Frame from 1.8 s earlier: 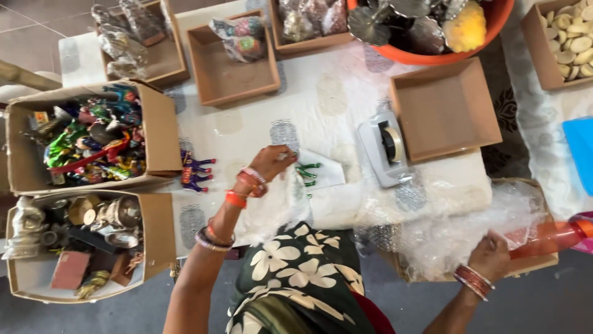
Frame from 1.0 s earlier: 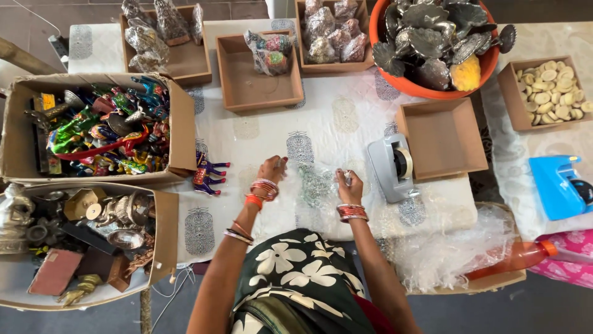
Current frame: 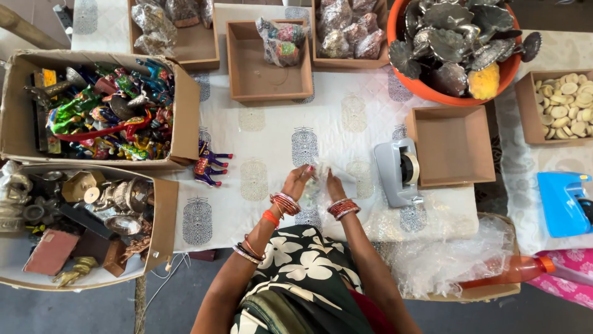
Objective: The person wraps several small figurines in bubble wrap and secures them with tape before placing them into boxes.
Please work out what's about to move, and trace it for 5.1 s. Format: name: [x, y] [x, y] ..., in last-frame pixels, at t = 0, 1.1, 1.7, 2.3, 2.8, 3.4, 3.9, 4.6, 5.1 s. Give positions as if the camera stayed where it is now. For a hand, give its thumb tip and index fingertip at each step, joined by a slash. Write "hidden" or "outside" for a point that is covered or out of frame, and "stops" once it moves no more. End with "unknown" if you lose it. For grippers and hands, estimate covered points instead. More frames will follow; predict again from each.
green animal figurine: [312, 186] [312, 186] [312, 186] [312, 186] [312, 186] [312, 186] [318, 176] [293, 175] [301, 180]
bubble wrap sheet: [316, 186] [322, 188] [310, 182] [315, 182] [314, 180] [315, 182] [320, 183] [291, 180] [293, 189]
left hand: [311, 169]/[314, 170] [298, 152]/[297, 150] [284, 152]/[283, 154] [296, 143]/[295, 142] [303, 136]/[292, 137] [305, 144]/[293, 134] [321, 187]/[313, 163] [288, 168]/[293, 170] [285, 172]/[296, 173]
right hand: [332, 165]/[322, 183] [344, 172]/[344, 168] [326, 164]/[331, 166] [342, 167]/[339, 180] [345, 170]/[339, 184] [343, 171]/[336, 190] [339, 172]/[337, 182] [354, 172]/[340, 175] [338, 183]/[329, 167]

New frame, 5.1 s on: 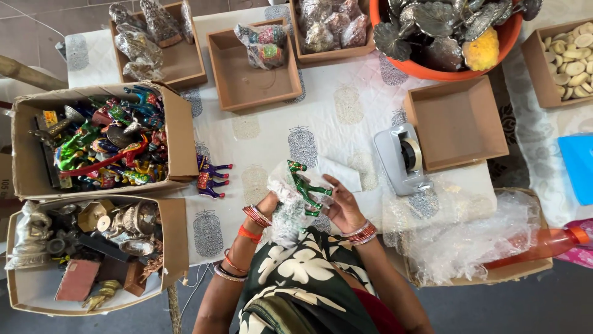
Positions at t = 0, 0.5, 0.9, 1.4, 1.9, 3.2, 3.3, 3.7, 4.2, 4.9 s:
bubble wrap sheet: [292, 200] [303, 193] [304, 188] [306, 193] [306, 196] [304, 196] [303, 197] [311, 201] [302, 172] [308, 202]
left hand: [283, 184]/[296, 183] [302, 188]/[300, 176] [300, 187]/[302, 174] [296, 184]/[300, 172] [299, 183]/[304, 180] [297, 182]/[298, 175] [297, 182]/[298, 174] [303, 188]/[300, 173] [311, 198]/[302, 177] [301, 180]/[302, 180]
right hand: [335, 192]/[325, 176] [328, 189]/[332, 180] [307, 178]/[310, 172] [309, 185]/[310, 172] [309, 183]/[301, 174] [302, 184]/[300, 176] [302, 184]/[301, 175] [305, 183]/[304, 173] [304, 187]/[310, 168] [311, 183]/[313, 169]

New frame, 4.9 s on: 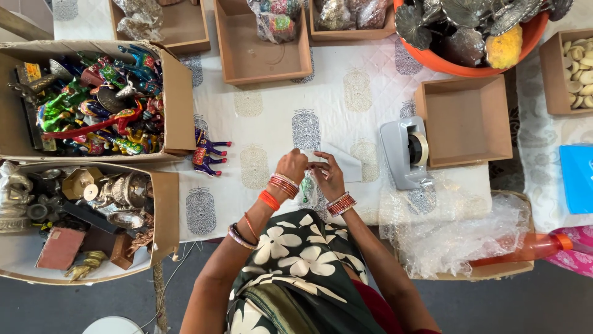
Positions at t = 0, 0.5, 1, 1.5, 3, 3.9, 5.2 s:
green animal figurine: [308, 184] [317, 191] [320, 181] [316, 185] stops
bubble wrap sheet: [309, 187] [317, 189] [320, 183] [316, 187] stops
left hand: [303, 164]/[304, 164] [325, 163]/[327, 157] [324, 161]/[322, 160] [305, 175]/[305, 168] [302, 188]/[316, 189] [298, 189]/[319, 180] [296, 192]/[316, 178]
right hand: [313, 168]/[316, 154] [304, 193]/[319, 182] [321, 185]/[326, 183] [329, 192]/[331, 189] [337, 183]/[335, 180] [332, 179]/[329, 174] [320, 177]/[318, 176]

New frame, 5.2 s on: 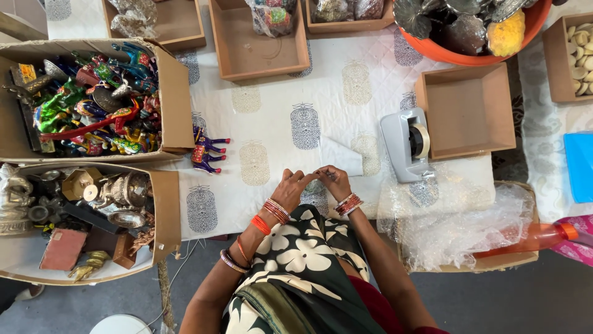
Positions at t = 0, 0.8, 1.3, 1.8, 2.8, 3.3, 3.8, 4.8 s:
green animal figurine: [314, 183] [319, 185] [318, 186] [311, 152] stops
bubble wrap sheet: [315, 184] [320, 186] [319, 186] [313, 153] stops
left hand: [294, 188]/[314, 175] [294, 190]/[314, 180] [292, 187]/[313, 178] [289, 152]/[309, 145] stops
right hand: [318, 174]/[316, 173] [336, 184]/[334, 182] [331, 182]/[331, 181] [327, 149]/[327, 149] [444, 165]/[443, 161] [429, 172]/[423, 166] [429, 173]/[428, 169] [424, 182]/[422, 182]

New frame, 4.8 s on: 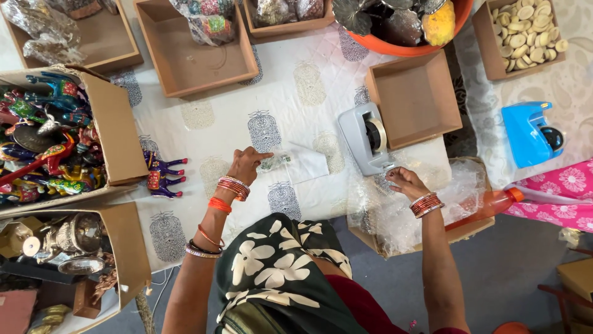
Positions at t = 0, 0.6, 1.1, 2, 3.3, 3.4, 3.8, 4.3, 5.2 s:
green animal figurine: [274, 162] [275, 162] [275, 162] [273, 165] [271, 163] [271, 162] [271, 162] [271, 159] [262, 156]
bubble wrap sheet: [277, 162] [277, 162] [277, 162] [275, 164] [273, 163] [273, 163] [274, 162] [273, 159] [262, 156]
left hand: [257, 162]/[272, 156] [257, 162]/[272, 156] [257, 162]/[272, 156] [256, 170]/[276, 157] [256, 170]/[273, 160] [256, 170]/[273, 160] [256, 170]/[266, 161] [260, 164]/[262, 157] [255, 153]/[249, 143]
right hand: [390, 176]/[388, 176] [394, 181]/[390, 177] [386, 177]/[384, 178] [288, 154]/[284, 148] [276, 152]/[274, 145] [275, 152]/[275, 148] [273, 154]/[273, 144] [270, 147]/[272, 138] [257, 162]/[258, 154]

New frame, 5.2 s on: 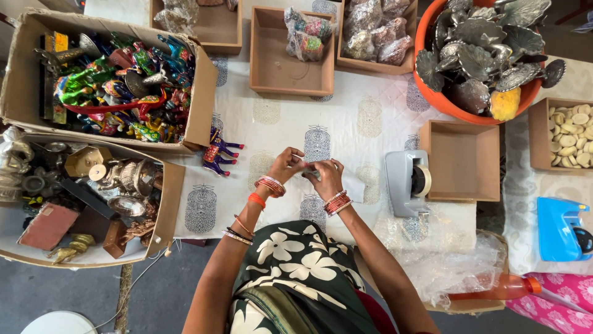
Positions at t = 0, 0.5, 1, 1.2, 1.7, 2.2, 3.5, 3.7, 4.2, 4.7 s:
green animal figurine: [310, 171] [310, 172] [296, 171] [296, 173] [316, 181] [323, 181] [323, 181] [325, 182] [335, 190] [325, 194]
bubble wrap sheet: [310, 171] [310, 172] [297, 171] [297, 173] [319, 181] [327, 182] [327, 182] [330, 184] [340, 192] [331, 197]
left hand: [304, 166]/[301, 156] [292, 165]/[293, 157] [275, 178]/[271, 169] [280, 183]/[275, 170] [310, 192]/[304, 166] [320, 190]/[318, 171] [297, 162]/[297, 162] [293, 162]/[293, 155] [322, 183]/[321, 180] [307, 175]/[315, 156]
right hand: [304, 175]/[307, 167] [302, 174]/[306, 163] [301, 168]/[304, 169] [302, 168]/[304, 168] [337, 188]/[337, 187] [349, 185]/[348, 184] [346, 186]/[345, 181] [351, 186]/[350, 182] [365, 199]/[365, 191] [361, 192]/[360, 187]

